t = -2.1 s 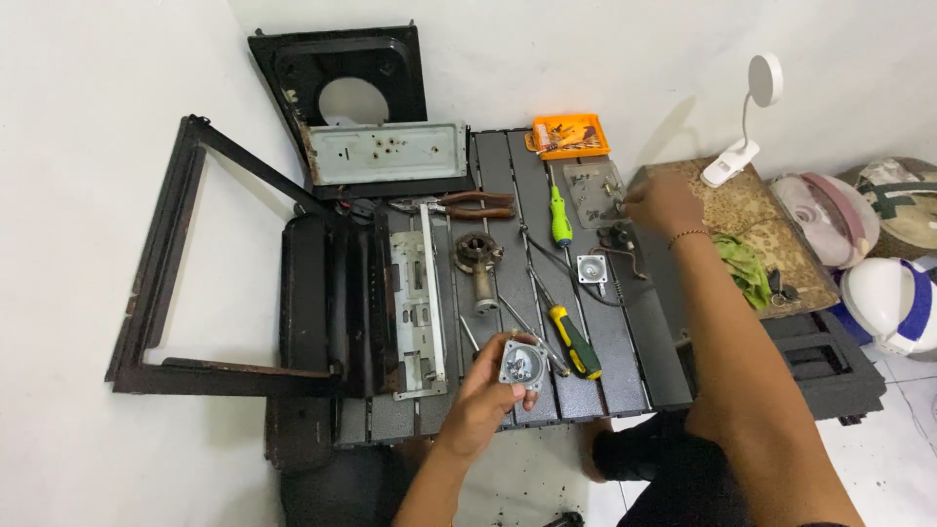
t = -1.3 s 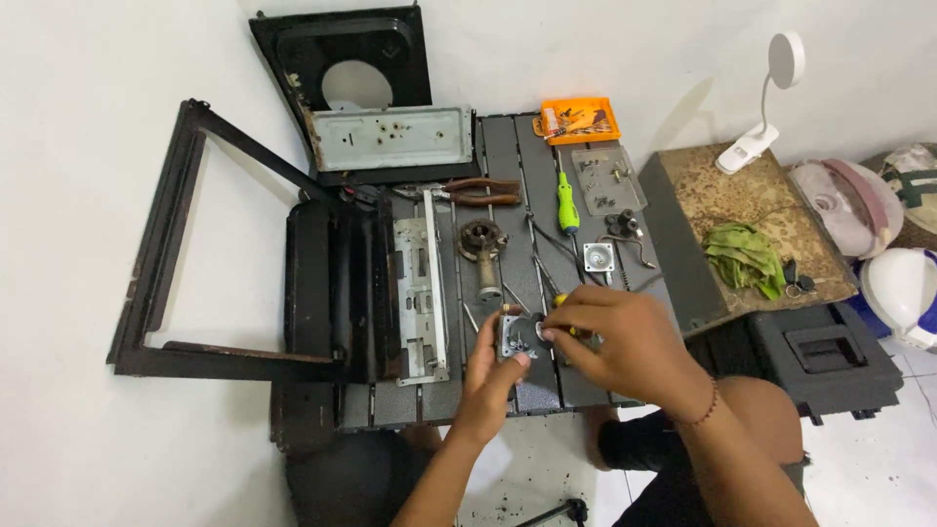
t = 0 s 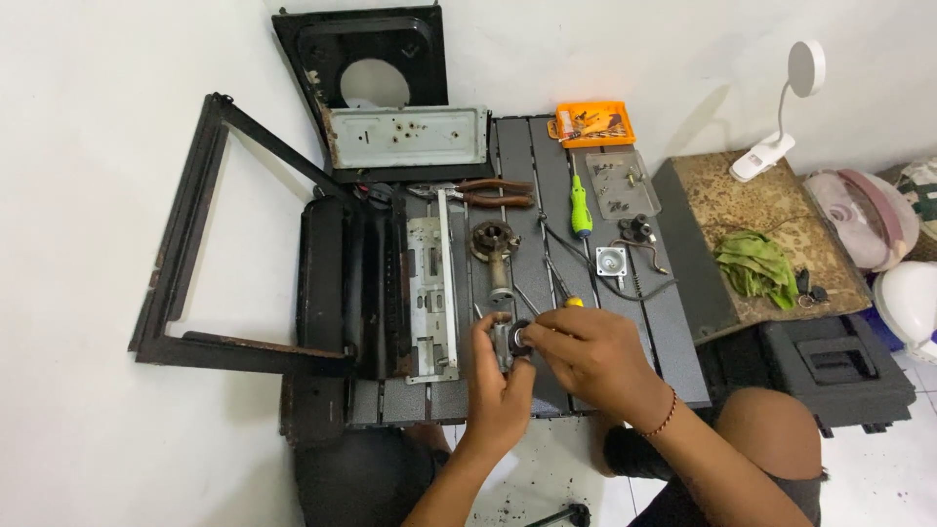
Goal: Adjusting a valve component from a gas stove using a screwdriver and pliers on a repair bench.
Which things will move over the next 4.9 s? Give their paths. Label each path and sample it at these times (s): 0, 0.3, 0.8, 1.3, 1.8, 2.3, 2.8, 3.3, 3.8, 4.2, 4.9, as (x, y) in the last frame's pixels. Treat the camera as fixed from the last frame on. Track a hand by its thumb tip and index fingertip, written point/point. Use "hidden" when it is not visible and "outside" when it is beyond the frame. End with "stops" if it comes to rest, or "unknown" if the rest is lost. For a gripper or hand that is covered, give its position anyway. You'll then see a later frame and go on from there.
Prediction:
left hand: (519, 356)/(507, 319) (525, 358)/(516, 317) (520, 350)/(516, 317) (516, 349)/(515, 321) (518, 355)/(521, 329) (522, 349)/(520, 325) (509, 346)/(524, 327) (523, 356)/(523, 334) (526, 358)/(527, 334) (528, 360)/(530, 340) (526, 359)/(529, 333)
right hand: (541, 332)/(526, 334) (535, 340)/(527, 338) (533, 345)/(528, 339) (538, 348)/(526, 336) (626, 266)/(617, 256) (622, 278)/(613, 262) (622, 274)/(615, 273) (543, 340)/(537, 333) (543, 344)/(530, 339) stops

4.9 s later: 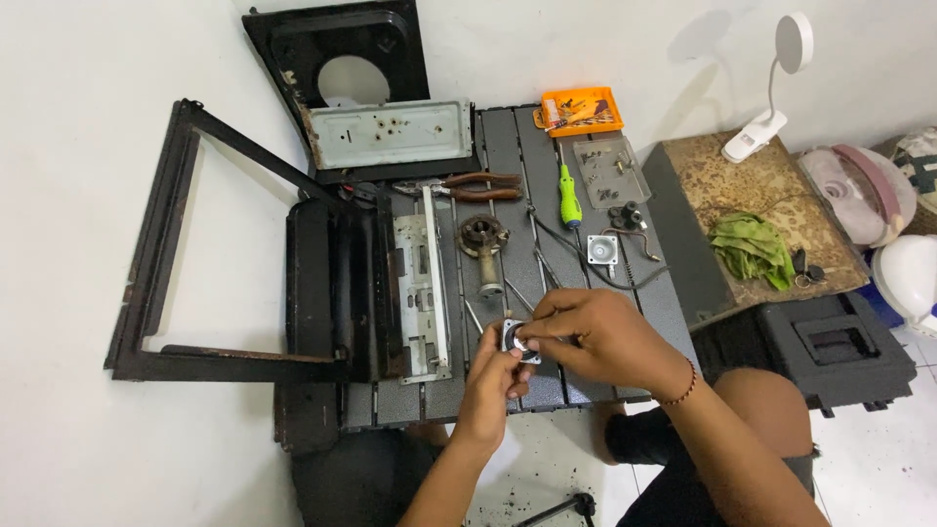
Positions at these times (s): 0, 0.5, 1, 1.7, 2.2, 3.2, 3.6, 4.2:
right hand: (533, 343)/(516, 335) (535, 343)/(526, 340) (533, 340)/(526, 342) (537, 348)/(532, 346) (529, 337)/(528, 344) (530, 337)/(543, 344) (536, 339)/(523, 341) (527, 346)/(530, 337)

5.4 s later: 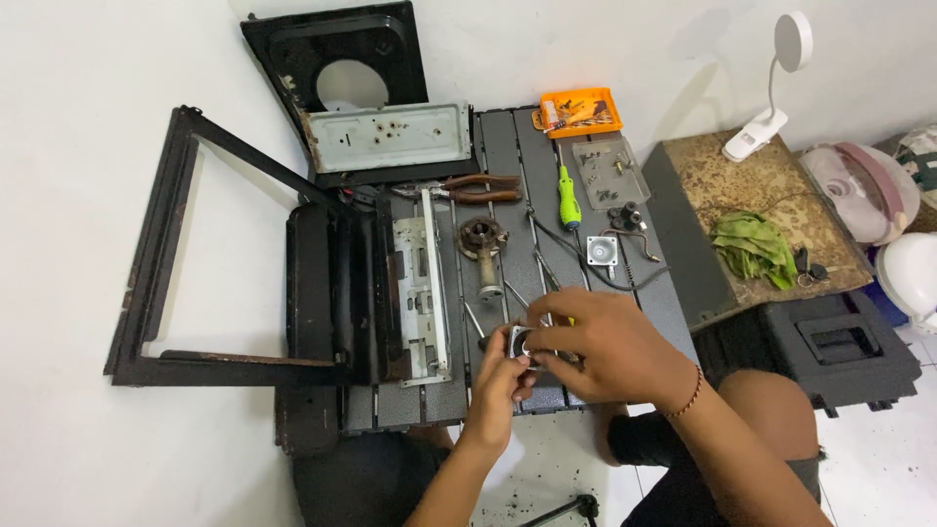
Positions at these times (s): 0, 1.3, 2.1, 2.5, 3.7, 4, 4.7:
left hand: (524, 362)/(530, 333) (527, 357)/(533, 332) (519, 357)/(524, 323) (517, 356)/(522, 327) (514, 345)/(513, 327) stops
right hand: (539, 355)/(538, 349) (538, 349)/(527, 349) (532, 348)/(520, 338) (526, 343)/(526, 345) (489, 199)/(482, 183) (490, 206)/(488, 180) (488, 194)/(476, 171)

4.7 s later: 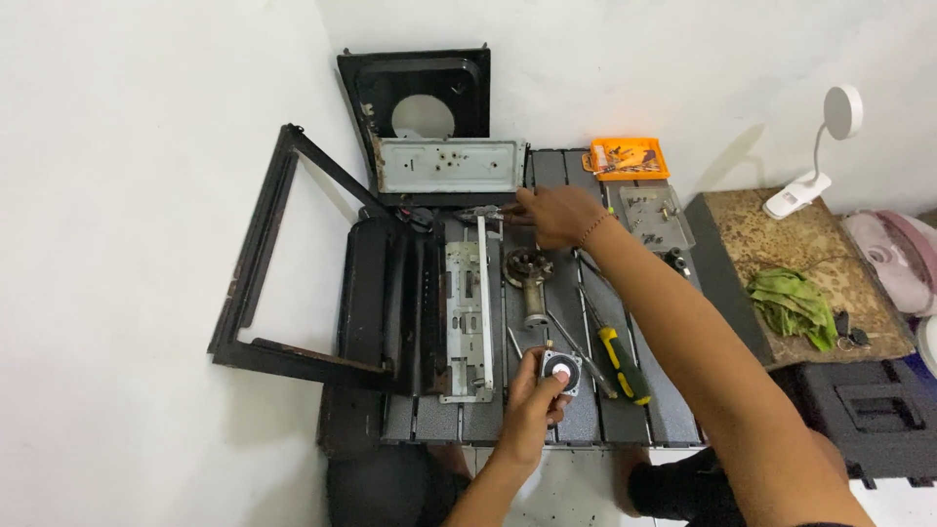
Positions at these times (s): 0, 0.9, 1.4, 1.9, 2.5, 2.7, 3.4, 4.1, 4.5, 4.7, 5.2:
square metal valve body: (559, 372) (547, 371) (559, 374) (568, 387) (573, 391) stops
round black rubber diaphragm with metal center: (561, 372) (554, 372) (566, 377) (575, 392) (580, 396) (582, 396) (581, 396) (582, 399) (580, 400) (580, 402) (568, 390)
brown-handled pliers: (505, 215) (670, 430) (632, 474) (643, 453) (645, 449) (648, 449) (648, 448) (655, 476) (644, 459) (644, 459) (652, 466)
left hand: (563, 378)/(561, 360) (551, 391)/(551, 354) (560, 392)/(559, 349) (571, 408)/(576, 370) (578, 413)/(578, 372) stops
right hand: (537, 227)/(527, 204) (665, 452)/(642, 424) (652, 511)/(619, 470) (664, 498)/(639, 464) (678, 494)/(653, 457) (684, 496)/(660, 455) (679, 486)/(653, 462) (679, 511)/(642, 502) (677, 507)/(650, 469) (683, 505)/(651, 453) (674, 495)/(648, 487)

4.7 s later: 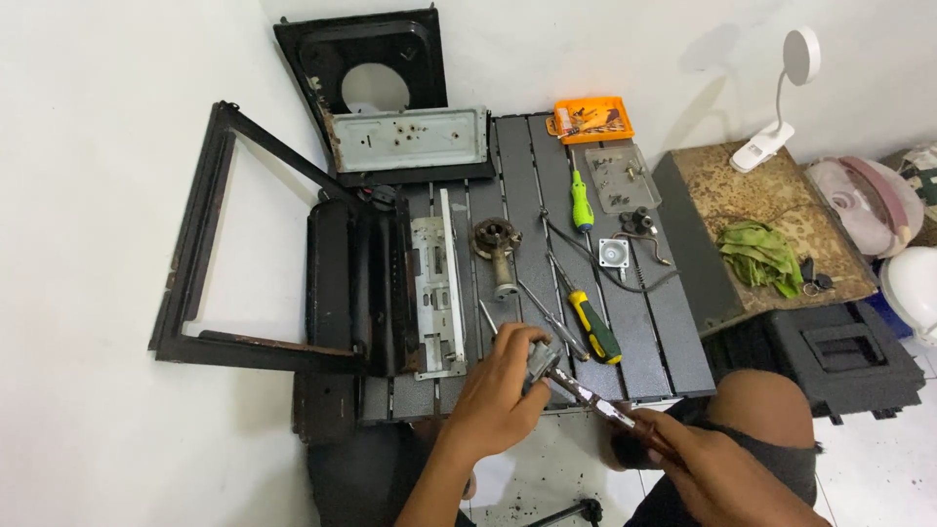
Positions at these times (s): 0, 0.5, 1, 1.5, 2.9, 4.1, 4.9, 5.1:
square metal valve body: (540, 360) (542, 360) (543, 357) (516, 338) (522, 338) (544, 335) (563, 360) (557, 361)
round black rubber diaphragm with metal center: (548, 366) (536, 356) (526, 347) (516, 338) (522, 338) (544, 333) (563, 359) (557, 359)
brown-handled pliers: (613, 416) (620, 421) (621, 427) (617, 301) (498, 189) (506, 186) stops
left hand: (545, 381)/(546, 342) (543, 381)/(548, 339) (544, 382)/(551, 343) (517, 344)/(517, 320) (505, 333)/(524, 321) (530, 336)/(538, 317) (542, 339)/(557, 331) (513, 328)/(544, 315)
right hand: (654, 455)/(623, 410) (644, 447)/(620, 442) (644, 451)/(615, 456) (647, 331)/(628, 348) (513, 205)/(508, 175) (625, 256)/(621, 237) (569, 399)/(529, 342) (550, 393)/(536, 353)

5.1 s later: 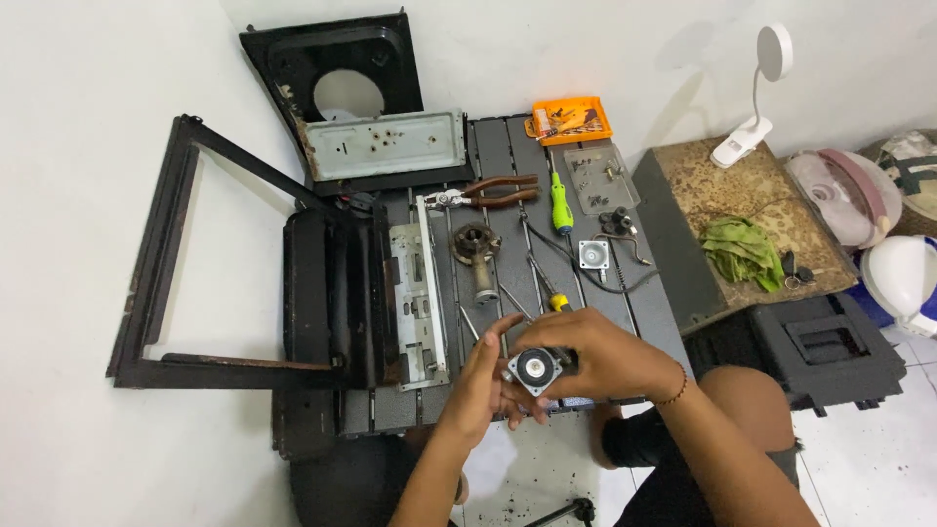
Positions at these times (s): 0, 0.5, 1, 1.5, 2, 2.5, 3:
square metal valve body: (534, 369) (524, 340) (524, 333) (516, 338) stops
round black rubber diaphragm with metal center: (534, 367) (524, 340) (524, 332) (516, 337) (513, 344) stops
small metal coil spring: (619, 275) (619, 275) (619, 275) (619, 275) (619, 275) (618, 273) (519, 346)
right hand: (529, 402)/(513, 361) (506, 365)/(519, 302) (501, 343)/(526, 309) (593, 270)/(585, 244) (627, 255)/(620, 245) (634, 278)/(617, 270) (522, 362)/(517, 346)

